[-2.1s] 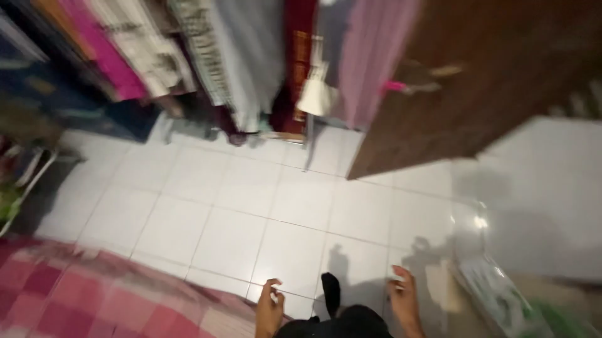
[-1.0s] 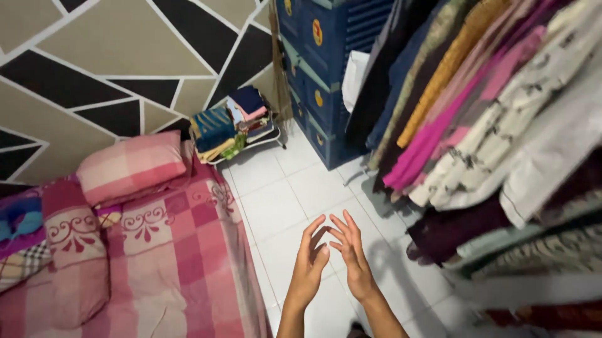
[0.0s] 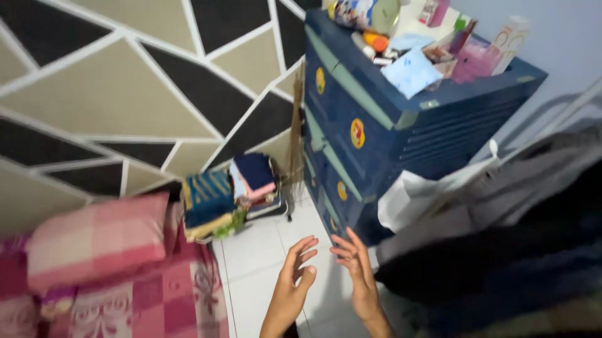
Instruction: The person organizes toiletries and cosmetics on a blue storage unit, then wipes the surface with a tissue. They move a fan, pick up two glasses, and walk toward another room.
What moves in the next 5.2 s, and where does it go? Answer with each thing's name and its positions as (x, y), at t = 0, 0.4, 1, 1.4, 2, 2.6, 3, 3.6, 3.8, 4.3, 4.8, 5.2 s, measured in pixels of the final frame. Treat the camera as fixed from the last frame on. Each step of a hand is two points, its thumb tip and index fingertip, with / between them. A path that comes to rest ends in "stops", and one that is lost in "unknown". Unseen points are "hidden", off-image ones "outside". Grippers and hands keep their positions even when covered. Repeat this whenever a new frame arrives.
light blue pad packet: (411, 73) (411, 73) (411, 73) (411, 73) (406, 63) (408, 69) (410, 75) (353, 11) outside outside outside outside
light blue pad packet: (411, 43) (411, 43) (411, 43) (411, 43) (411, 43) (411, 43) (411, 43) (411, 43) (411, 43) (411, 43) (416, 39) outside
left hand: (315, 269)/(312, 239) (321, 189)/(324, 168) (380, 67)/(385, 57) (399, 72)/(403, 50) (384, 46)/(394, 47) (376, 30)/(382, 28) (375, 36)/(378, 35) (340, 5)/(340, 1) outside (326, 0)/outside outside (354, 4)/outside
right hand: (354, 260)/(348, 232) (354, 173)/(355, 157) (427, 100)/(445, 90) (417, 98)/(435, 89) (396, 79)/(422, 77) (411, 104)/(429, 100) (417, 111)/(432, 104) (435, 142)/(450, 127) (431, 141)/(443, 131) (416, 43)/(434, 55) (421, 41)/(435, 42) outside

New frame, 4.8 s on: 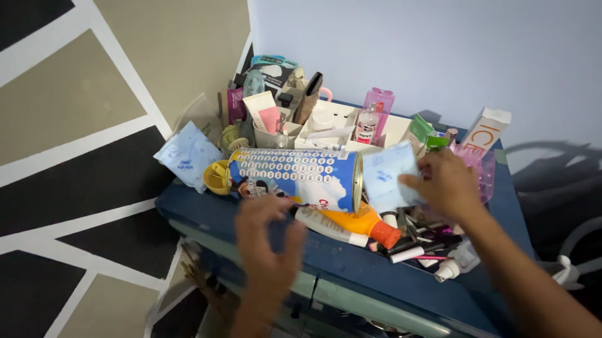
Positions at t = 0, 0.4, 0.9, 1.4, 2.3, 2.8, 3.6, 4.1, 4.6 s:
light blue pad packet: (390, 177) (358, 204) (168, 172) (165, 159) (174, 164) stops
cartoon-printed coin bank tin: (295, 178) (295, 178) (296, 178) (330, 123) (438, 110) outside outside (449, 66) (448, 69)
left hand: (299, 223)/(287, 204) (365, 244)/(359, 214) (182, 190)/(157, 182) (188, 180)/(133, 173) (419, 207)/(354, 104) (410, 191)/(378, 126) (386, 164)/(380, 138) (375, 166)/(368, 142) (371, 168)/(370, 142)
right hand: (405, 180)/(419, 172) (390, 221)/(395, 205) (345, 227)/(350, 147) (391, 162)/(413, 64) (443, 177)/outside outside (472, 6)/outside (432, 68)/(487, 26) (440, 69)/(508, 17)

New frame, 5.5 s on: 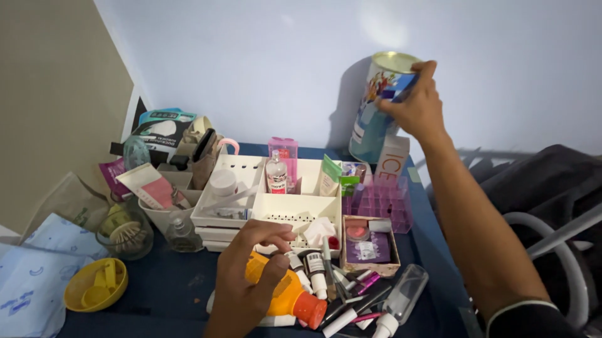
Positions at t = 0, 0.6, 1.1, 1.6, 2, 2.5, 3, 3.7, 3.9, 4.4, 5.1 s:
cartoon-printed coin bank tin: (384, 107) (371, 115) (377, 117) stops
clear spray bottle: (403, 299) (403, 299) (403, 299) (403, 299) (403, 299) (387, 308) (411, 307) (352, 271) (334, 271) (242, 286) (215, 266)
left hand: (286, 260)/(287, 230) (281, 254)/(286, 227) (287, 254)/(292, 226) (316, 284)/(313, 215) (335, 329)/(336, 268) (357, 334)/(355, 275) outside/(373, 299) (359, 312)/(345, 251) (340, 297)/(326, 238) (267, 279)/(228, 229) (248, 249)/(207, 208)
right hand: (382, 103)/(417, 68) (358, 117)/(399, 72) (369, 117)/(412, 71) (358, 139)/(387, 85) (396, 276)/(412, 211) (401, 335)/(385, 294) (416, 326)/(410, 274) (355, 271)/(355, 243) (340, 264)/(343, 231) (350, 272)/(343, 248) (366, 261)/(362, 248)

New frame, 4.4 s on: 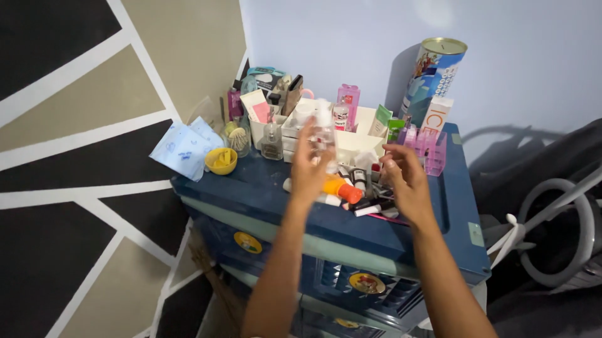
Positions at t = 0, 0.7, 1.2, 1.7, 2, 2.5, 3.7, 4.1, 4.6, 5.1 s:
clear spray bottle: (324, 131) (306, 126) (348, 116) (342, 115) (333, 112) stops
orange lotion bottle: (334, 187) (334, 187) (334, 187) (334, 187) (333, 176) (381, 121) (359, 115) stops
pump bottle of yellow liquid: (318, 195) (318, 195) (318, 195) (318, 195) (318, 195) (318, 195) (316, 190) (335, 157) (330, 138) (328, 135)
left hand: (333, 150)/(314, 117) (320, 140)/(299, 111) (350, 131)/(347, 107) (335, 132)/(342, 106) (344, 123)/(346, 98) (351, 125)/(355, 115) (319, 204)/(320, 189) (336, 150)/(342, 146) (322, 142)/(323, 134) (321, 143)/(323, 136)
right hand: (387, 161)/(384, 147) (399, 159)/(398, 150) (414, 159)/(412, 151) (369, 180)/(369, 163) (348, 189)/(354, 179) (392, 112)/(397, 88) (371, 181)/(370, 175) (340, 152)/(337, 134) (331, 135)/(331, 120) (330, 133)/(329, 116)

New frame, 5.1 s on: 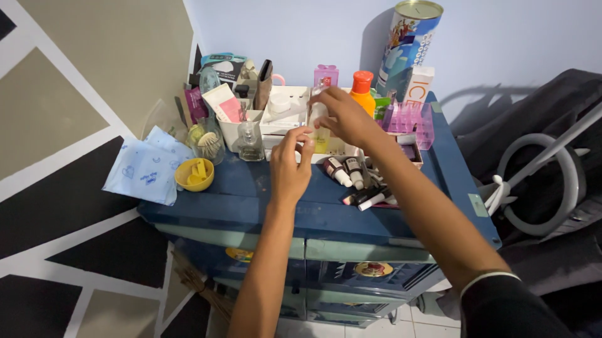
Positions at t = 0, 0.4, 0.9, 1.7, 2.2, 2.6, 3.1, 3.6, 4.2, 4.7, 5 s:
small dark dropper bottle with white cap: (337, 171) (338, 173) (323, 154) (313, 141) (311, 141) (309, 139) (313, 141) (316, 142) (340, 133) (347, 145) (346, 144)
small dark dropper bottle with white cap: (354, 172) (354, 174) (350, 175) (342, 140) (346, 141) (346, 131) (389, 116) (361, 129) (366, 136) stops
left hand: (313, 140)/(313, 130) (326, 176)/(342, 167) (328, 168)/(321, 150) (323, 151)/(311, 132) (320, 150)/(308, 131) (320, 149)/(307, 132) (324, 151)/(312, 133) (327, 153)/(314, 135) (348, 146)/(338, 125) (350, 154)/(343, 140) (349, 151)/(345, 130)
right hand: (316, 124)/(312, 104) (361, 164)/(356, 158) (358, 184)/(345, 168) (344, 147)/(340, 135) (353, 143)/(344, 136) (356, 133)/(344, 122) (397, 121)/(389, 106) (366, 134)/(362, 118) (369, 146)/(364, 125) (372, 145)/(367, 125) (363, 142)/(362, 127)

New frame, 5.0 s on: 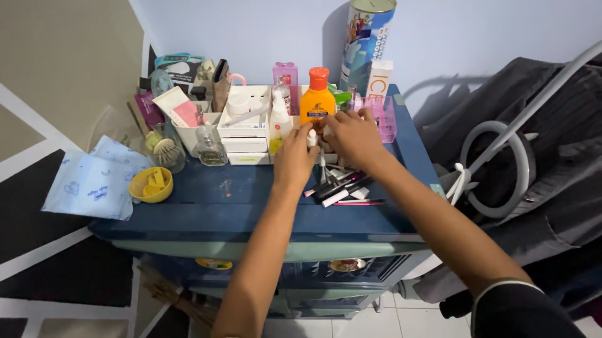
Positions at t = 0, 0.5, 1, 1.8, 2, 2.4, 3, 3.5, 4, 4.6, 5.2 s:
crumpled white tissue: hidden (350, 127) (366, 125) stops
magenta and black mascara tube: (346, 180) (346, 180) (346, 180) (343, 178) (348, 172) (325, 124) (353, 84) (397, 80) (389, 79) stops
slim white-capped cosmetic tube: (323, 169) (323, 169) (327, 159) (307, 132) (270, 139) (270, 153) (272, 154) (285, 152) (382, 81) (378, 81) hidden
left hand: (315, 147)/(310, 127) (309, 129)/(313, 125) (332, 166)/(320, 173) (308, 140)/(304, 142) (274, 147)/(274, 148) (277, 157)/(272, 155) (281, 159)/(274, 154) (295, 162)/(292, 152) (384, 92)/(379, 85) (372, 90)/(370, 85) (380, 89)/(379, 79)
right hand: (329, 138)/(327, 122) (344, 126)/(343, 110) (377, 159)/(373, 151) (369, 174)/(362, 165) (366, 170)/(364, 159) (338, 118)/(339, 107) (376, 75)/(379, 63) (405, 71)/(410, 57) (391, 75)/(390, 57) (446, 58)/(453, 31) (381, 180)/(385, 170)

